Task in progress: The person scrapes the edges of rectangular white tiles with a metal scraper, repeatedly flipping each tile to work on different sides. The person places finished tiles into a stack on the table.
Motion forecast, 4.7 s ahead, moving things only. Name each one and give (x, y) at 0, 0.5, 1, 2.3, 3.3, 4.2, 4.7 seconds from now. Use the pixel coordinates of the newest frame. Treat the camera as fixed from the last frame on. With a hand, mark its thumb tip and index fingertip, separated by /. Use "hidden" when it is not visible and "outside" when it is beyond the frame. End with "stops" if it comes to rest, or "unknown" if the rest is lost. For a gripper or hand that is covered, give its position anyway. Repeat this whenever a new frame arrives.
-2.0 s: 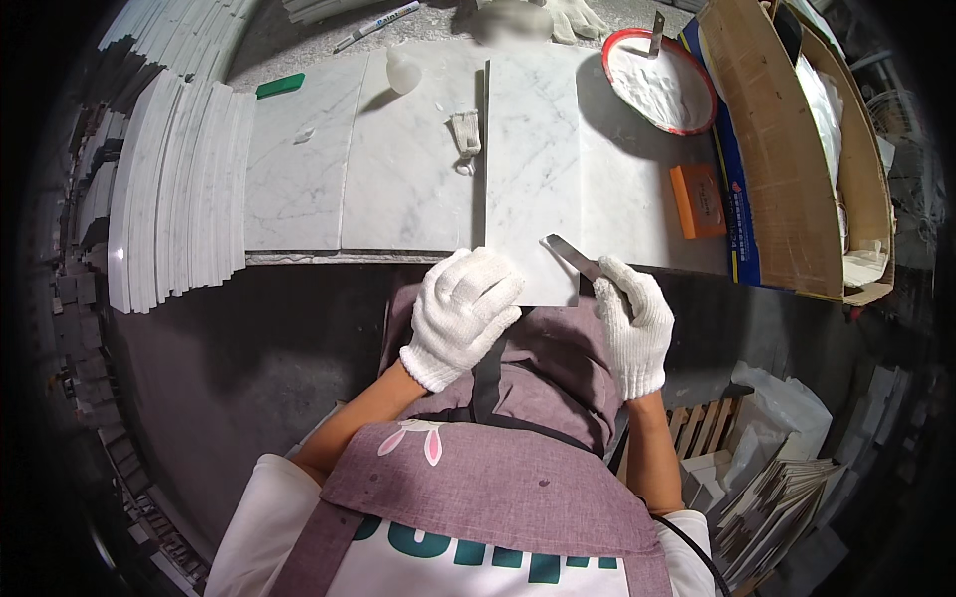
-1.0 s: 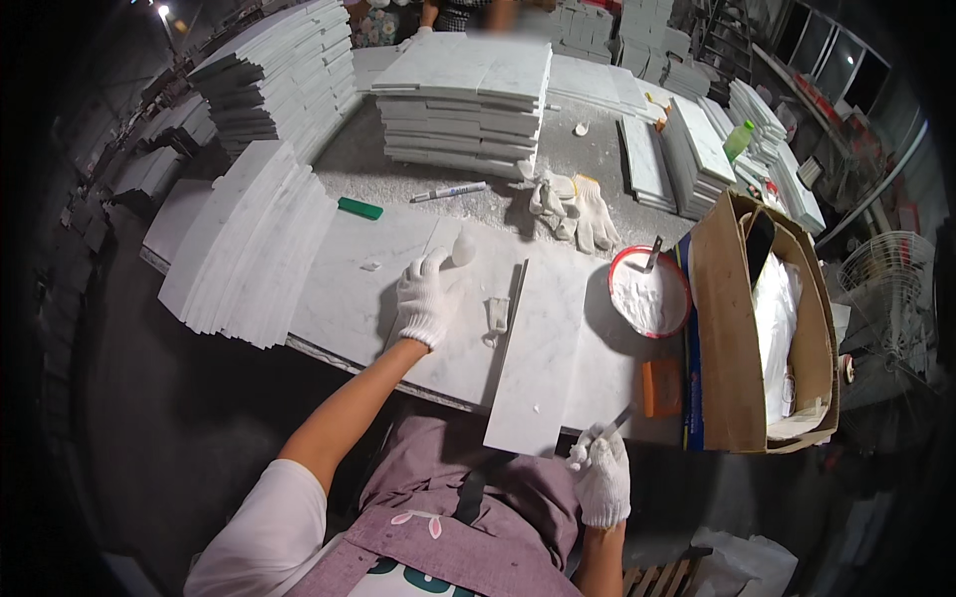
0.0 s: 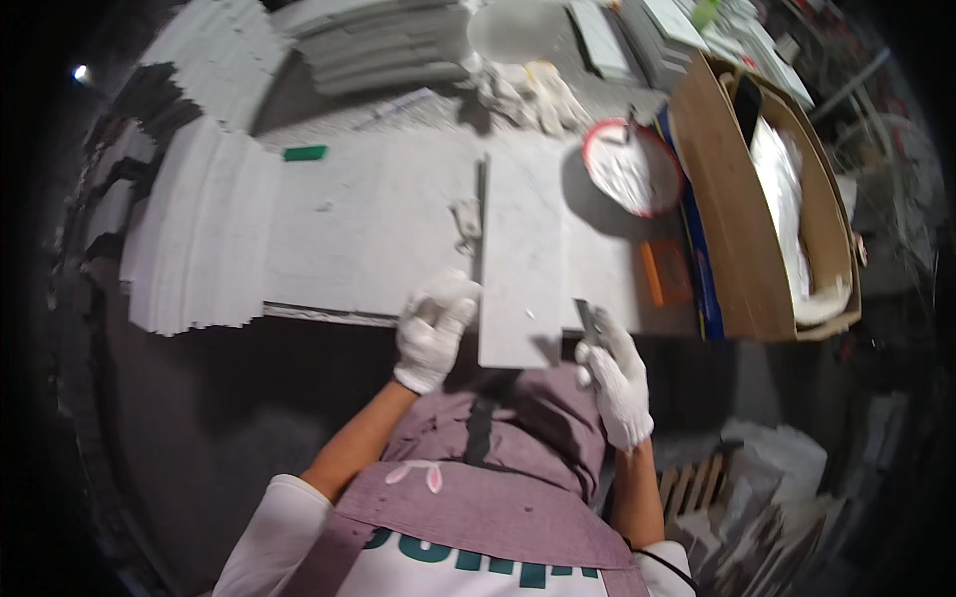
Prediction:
metal scraper blade: (587, 321) (552, 339) (542, 323) (549, 335) (540, 326) (557, 333) (567, 345)
translucent glue bottle: (453, 296) (463, 299) (462, 297) (464, 297) (463, 294) (461, 298) (493, 311)
left hand: (466, 302)/(463, 287) (477, 311)/(468, 296) (476, 313)/(466, 291) (475, 312)/(466, 295) (475, 307)/(465, 288) (446, 310)/(449, 274) (465, 325)/(476, 291)
right hand: (590, 351)/(594, 313) (556, 364)/(558, 330) (552, 355)/(549, 321) (556, 367)/(551, 330) (553, 363)/(544, 332) (560, 373)/(563, 335) (573, 383)/(578, 349)

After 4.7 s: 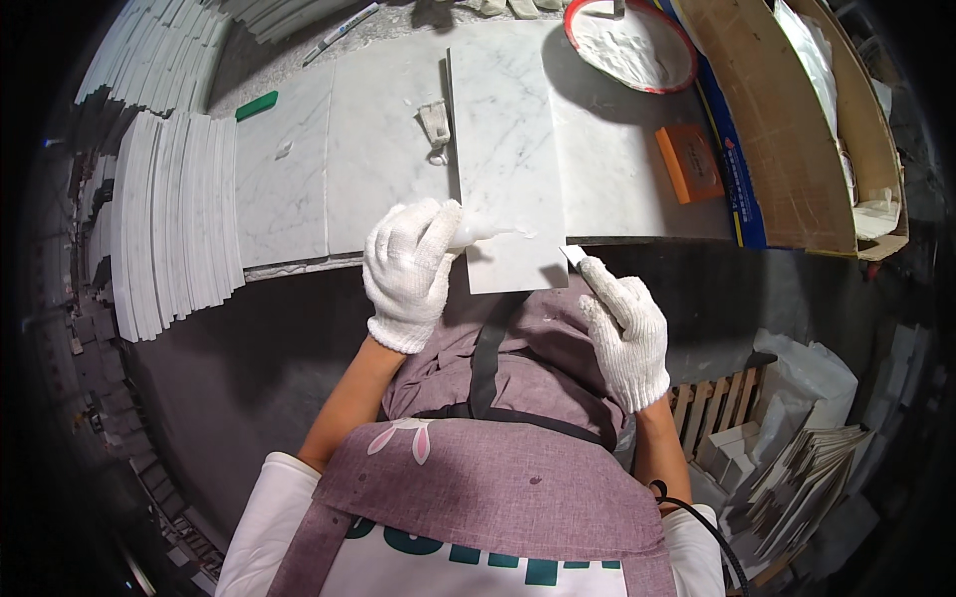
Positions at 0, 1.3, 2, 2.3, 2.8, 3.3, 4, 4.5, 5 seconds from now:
metal scraper blade: (577, 258) (584, 254) (583, 254) (584, 254) (583, 255) (590, 252) (591, 244) stops
translucent glue bottle: (471, 230) (483, 226) (485, 224) (485, 224) (485, 224) (405, 193) (364, 105) stops
left hand: (451, 250)/(454, 208) (451, 241)/(464, 209) (452, 239)/(466, 208) (452, 238)/(465, 208) (452, 239)/(466, 207) (417, 206)/(398, 170) (391, 108)/(361, 102) (382, 123)/(347, 105) (553, 263)/(530, 174)
right hand: (588, 304)/(589, 262) (594, 302)/(598, 258) (593, 301)/(596, 258) (593, 301)/(596, 259) (592, 303)/(595, 261) (594, 297)/(604, 253) (599, 278)/(606, 235) (604, 279)/(610, 240) (605, 274)/(612, 233)

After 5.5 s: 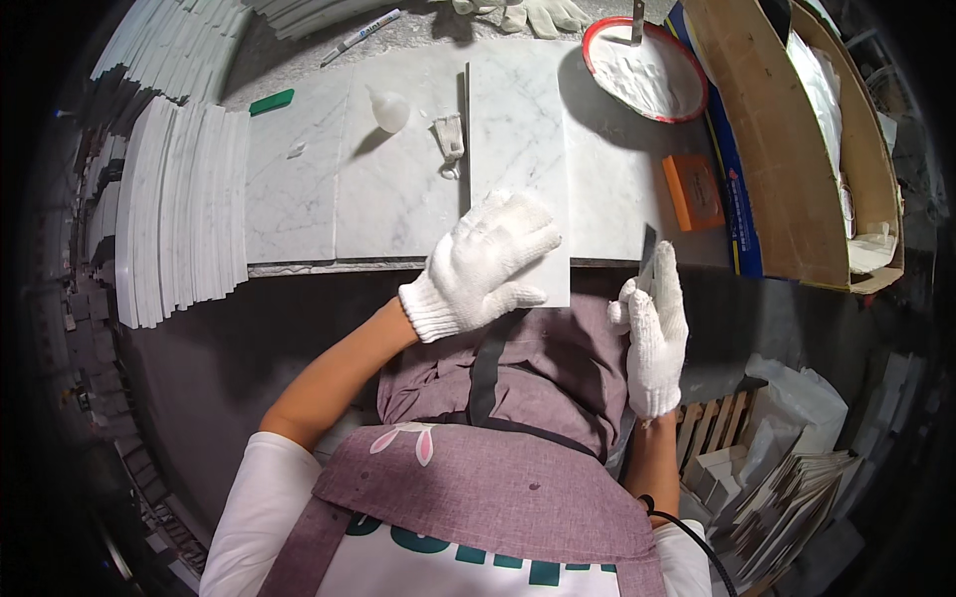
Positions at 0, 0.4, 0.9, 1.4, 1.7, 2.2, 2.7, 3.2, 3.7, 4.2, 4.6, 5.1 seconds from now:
metal scraper blade: (647, 254) (677, 292) (655, 243) (578, 225) (543, 225) (528, 219) (520, 220) (516, 235) (522, 252) (660, 228) (658, 264) (651, 267)
left hand: (545, 290)/(545, 220) (531, 283)/(529, 193) (531, 325)/(554, 232) (552, 422)/(564, 380) (492, 316)/(485, 293) (503, 315)/(497, 273) (503, 314)/(498, 272) (502, 314)/(498, 271) (498, 311)/(496, 272) (562, 337)/(572, 271) (540, 362)/(548, 314) (565, 301)/(568, 243)
right hand: (634, 292)/(651, 252) (653, 301)/(647, 281) (652, 287)/(654, 255) (602, 265)/(605, 228) (576, 252)/(570, 221) (569, 246)/(551, 216) (565, 246)/(544, 214) (561, 249)/(535, 227) (568, 252)/(543, 229) (667, 266)/(668, 224) (660, 283)/(644, 259) (646, 289)/(633, 273)

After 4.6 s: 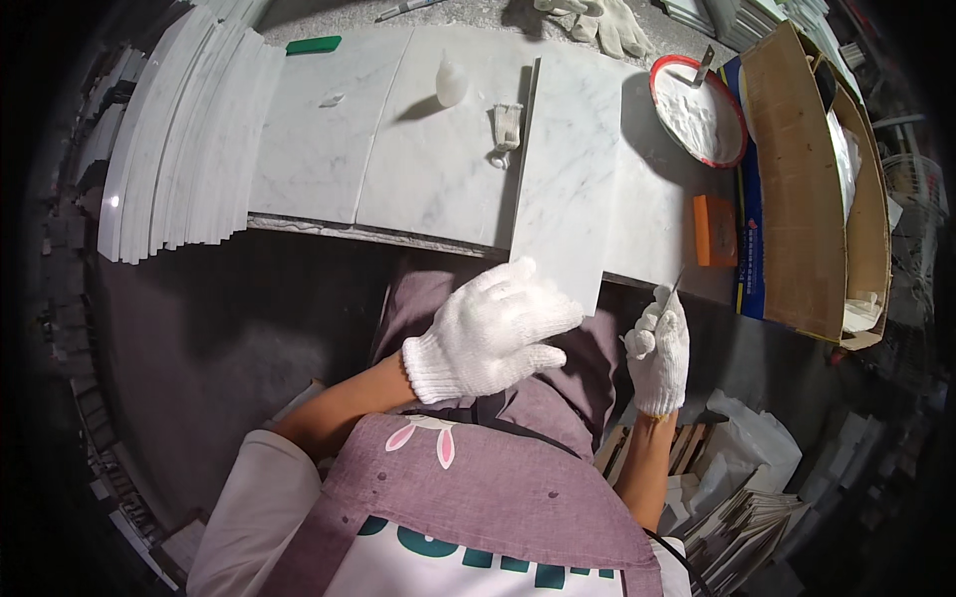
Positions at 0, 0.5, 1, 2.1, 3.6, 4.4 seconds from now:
metal scraper blade: (672, 291) (665, 293) (657, 305) (654, 312) (638, 313) (642, 332)
small folded rag: (506, 128) (506, 128) (506, 128) (516, 125) (583, 219) (502, 169)
left hand: (562, 367)/(577, 321) (585, 311)/(601, 256) (578, 324)/(585, 270) (541, 169)/(524, 120) (577, 240)/(579, 235) (465, 178)/(461, 162)
right hand: (672, 309)/(658, 284) (657, 312)/(647, 295) (649, 330)/(640, 315) (644, 329)/(630, 321) (626, 332)/(618, 317) (636, 346)/(624, 332)

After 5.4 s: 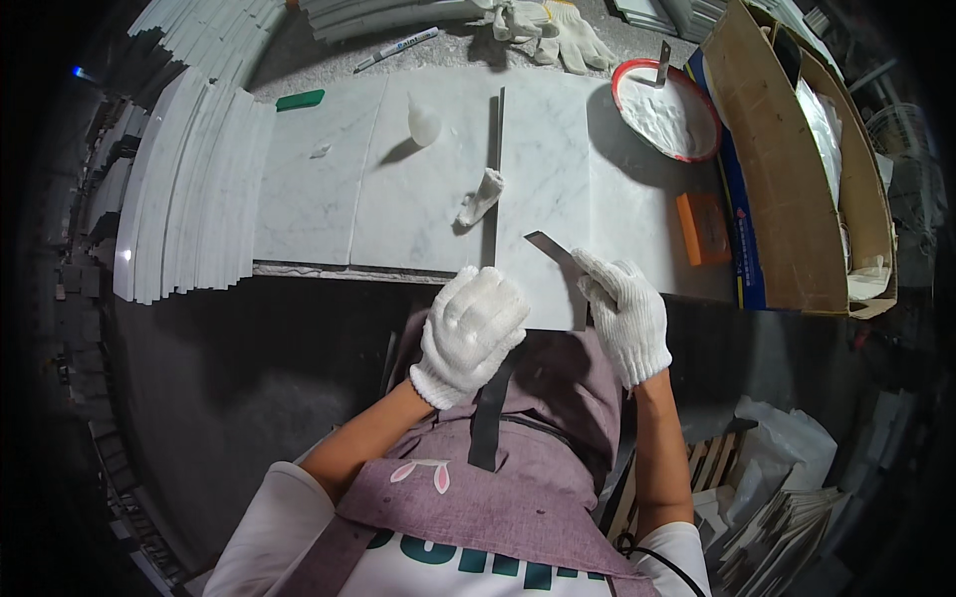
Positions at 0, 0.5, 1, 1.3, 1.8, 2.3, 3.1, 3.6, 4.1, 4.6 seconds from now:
metal scraper blade: (554, 251) (545, 253) (541, 256) (542, 253) (639, 254) (650, 263) (676, 300) (659, 300) (545, 315) (520, 332)
left hand: (518, 334)/(527, 308) (516, 333)/(526, 308) (517, 333)/(526, 307) (516, 332)/(525, 306) (527, 330)/(535, 301) (553, 377)/(558, 342) (588, 251)/(596, 178) (530, 383)/(539, 357) (498, 301)/(483, 271) (490, 271)/(482, 269)
right hand: (588, 284)/(579, 256) (583, 283)/(569, 256) (585, 278)/(567, 255) (583, 270)/(567, 249) (649, 288)/(644, 265) (645, 304)/(648, 277) (665, 319)/(651, 306) (656, 316)/(644, 304) (569, 336)/(566, 321) (548, 352)/(543, 338)

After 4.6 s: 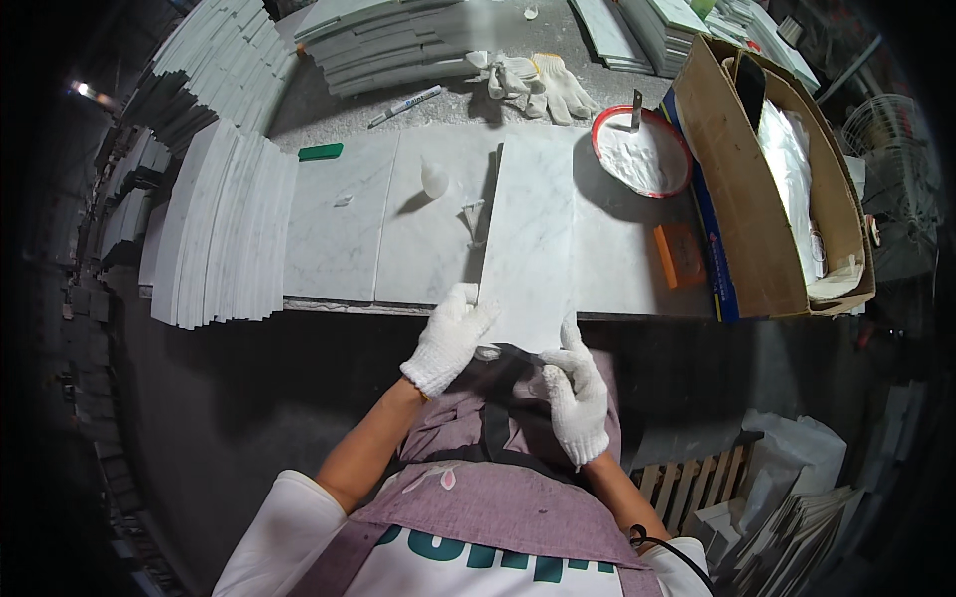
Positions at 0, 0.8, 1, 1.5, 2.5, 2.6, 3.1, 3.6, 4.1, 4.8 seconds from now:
metal scraper blade: (521, 355) (551, 350) (559, 340) (563, 328) (568, 329) (566, 330) (570, 334) (624, 316) (646, 281) (619, 256)
white marble tile: (530, 243) (536, 235) (545, 238) (548, 236) (548, 234) (546, 235) (549, 236) (558, 236) (372, 215) (195, 211)
left hand: (494, 305)/(487, 304) (519, 312)/(517, 306) (529, 307)/(521, 310) (539, 306)/(506, 294) (539, 304)/(513, 308) (537, 302)/(512, 306) (534, 300)/(514, 305) (537, 298)/(521, 303) (331, 303)/(344, 303) (156, 264)/(171, 254)
right hand: (546, 370)/(542, 359) (565, 365)/(561, 351) (568, 347)/(564, 333) (571, 341)/(564, 310) (575, 341)/(568, 314) (574, 341)/(566, 314) (575, 351)/(569, 326) (623, 332)/(619, 319) (641, 294)/(635, 283) (627, 282)/(626, 272)

